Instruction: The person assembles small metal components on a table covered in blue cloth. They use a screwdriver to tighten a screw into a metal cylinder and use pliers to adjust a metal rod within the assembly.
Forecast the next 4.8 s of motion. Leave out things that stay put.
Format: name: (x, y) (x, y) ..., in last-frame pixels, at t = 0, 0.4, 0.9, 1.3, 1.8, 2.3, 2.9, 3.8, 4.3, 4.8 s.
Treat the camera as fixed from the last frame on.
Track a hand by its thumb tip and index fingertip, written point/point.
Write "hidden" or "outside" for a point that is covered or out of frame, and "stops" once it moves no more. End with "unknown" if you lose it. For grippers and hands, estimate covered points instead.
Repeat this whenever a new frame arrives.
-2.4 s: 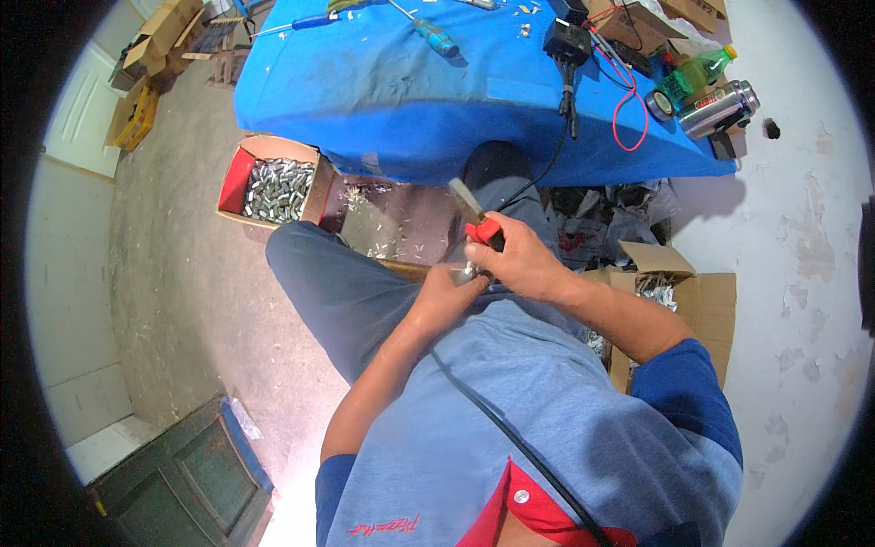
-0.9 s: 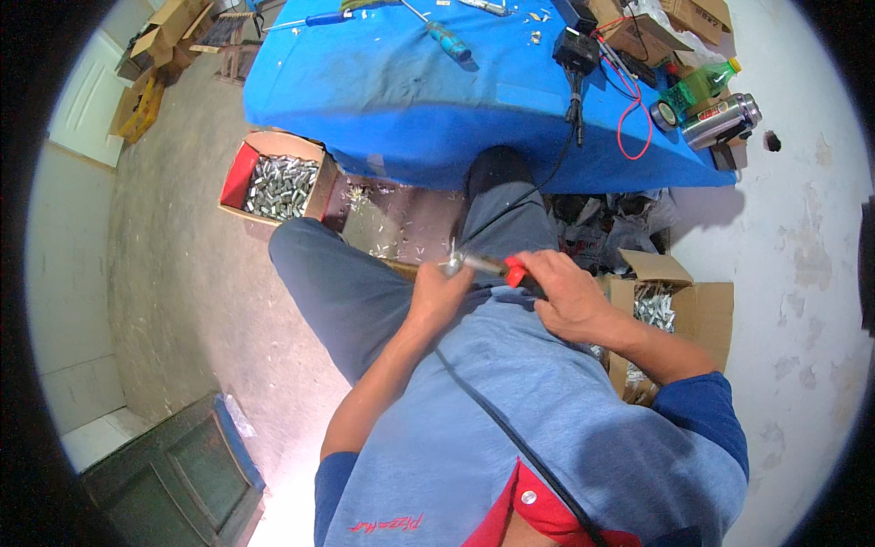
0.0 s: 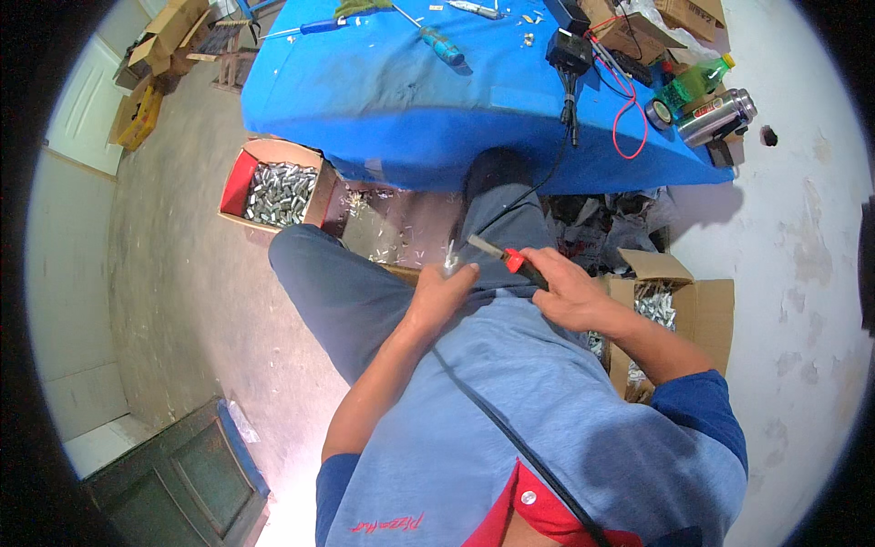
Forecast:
red and black pliers: (511, 258) (499, 274) (497, 274) (501, 273) (501, 280) (502, 282) (535, 176) (523, 70) stops
small metal cylinder part: (451, 261) (450, 261) (451, 262) (451, 261) (455, 269) (454, 281) (453, 275) (421, 269) stops
left hand: (476, 267)/(467, 283) (467, 264)/(463, 283) (471, 264)/(469, 283) (470, 265)/(465, 285) (474, 273)/(475, 282) (474, 284)/(474, 293) (479, 273)/(468, 294) (446, 263)/(436, 285) stops
right hand: (540, 293)/(523, 254) (531, 306)/(511, 259) (527, 305)/(510, 255) (530, 300)/(517, 265) (527, 305)/(509, 267) (525, 301)/(504, 267) (534, 207)/(534, 181) (538, 212)/(524, 199) (529, 175)/(513, 166) (501, 202)/(490, 206)

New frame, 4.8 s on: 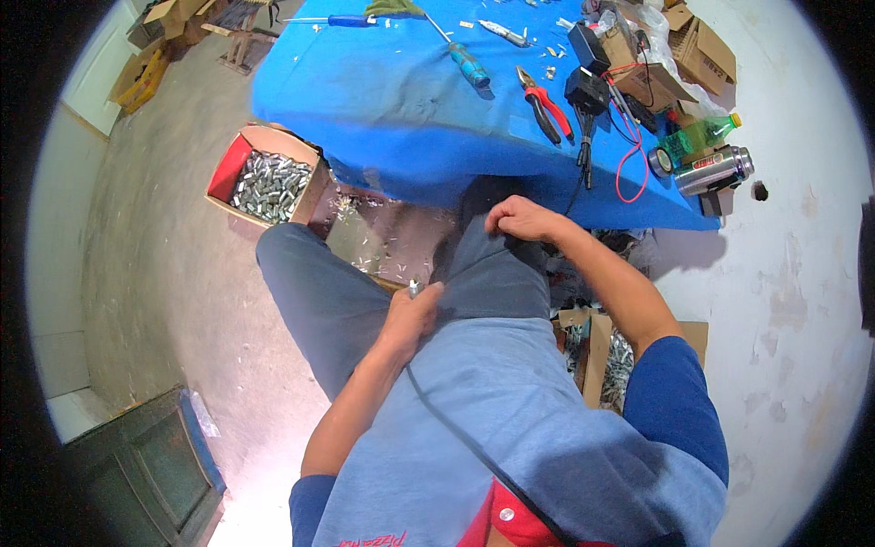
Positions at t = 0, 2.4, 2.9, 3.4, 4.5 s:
left hand: (439, 283)/(427, 303) (421, 271)/(419, 282) (416, 271)/(412, 286) (416, 275)/(424, 282) (408, 273)/(403, 287)

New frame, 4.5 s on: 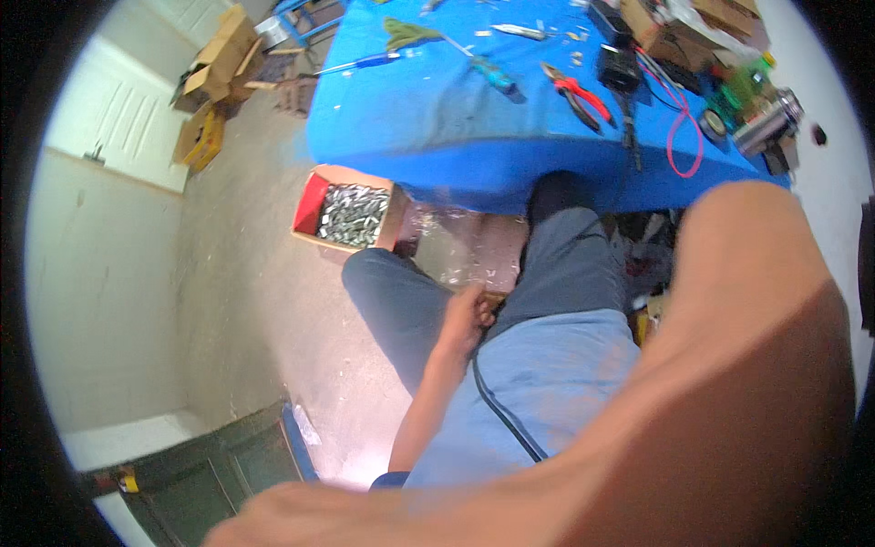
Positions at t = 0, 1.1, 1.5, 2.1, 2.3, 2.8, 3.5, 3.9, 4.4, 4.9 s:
metal cylinder assembly with rod: (520, 31) (520, 31) (520, 31) (520, 31) (506, 37) (483, 82) (498, 266) (504, 268) (512, 283) (528, 286)
left hand: (480, 282)/(478, 295) (472, 287)/(470, 299) (479, 285)/(484, 294) (453, 276)/(456, 291) (446, 280)/(448, 300) (436, 255)/(446, 275) (491, 244)/(499, 266) (500, 271)/(513, 294) (510, 285)/(518, 303) (525, 292)/(528, 304)
right hand: (432, 479)/(428, 460) (414, 480)/(398, 470) (444, 358)/(435, 343) (537, 46)/(535, 36) (527, 41)/(526, 36) (513, 85)/(505, 80) (520, 255)/(499, 243) (511, 229)/(492, 246) (490, 242)/(505, 267) (506, 234)/(516, 271)

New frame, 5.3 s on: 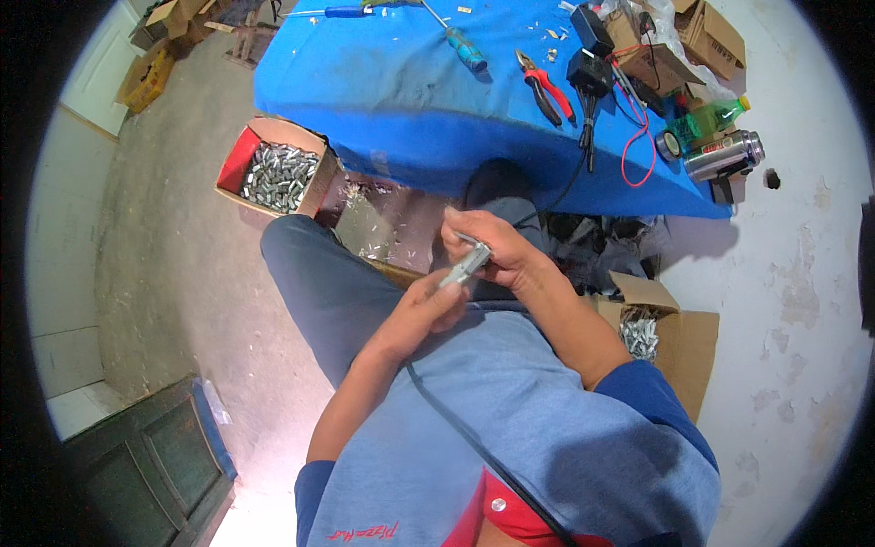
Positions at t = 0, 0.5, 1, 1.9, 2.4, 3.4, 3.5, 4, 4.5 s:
teal-handled screwdriver: (453, 37) (453, 37) (455, 39) (525, 129) (514, 135) (503, 131) (502, 138) (492, 130) (477, 157)
metal cylinder assembly with rod: (466, 265) (465, 252) (443, 164) (410, 101) (409, 108) (404, 103) (404, 102) (401, 103) (397, 101)
left hand: (459, 284)/(471, 290) (458, 267)/(468, 282) (443, 181)/(447, 197) (417, 111)/(411, 130) (392, 111)/(418, 130) (388, 104)/(403, 135) (387, 103)/(401, 133) (382, 104)/(396, 134) (381, 103)/(393, 133)
right hand: (449, 208)/(457, 243) (450, 199)/(455, 231) (485, 64)/(498, 57) (563, 160)/(556, 135) (557, 156)/(544, 132) (545, 133)/(531, 124) (544, 145)/(529, 141) (530, 144)/(520, 123) (512, 170)/(503, 159)

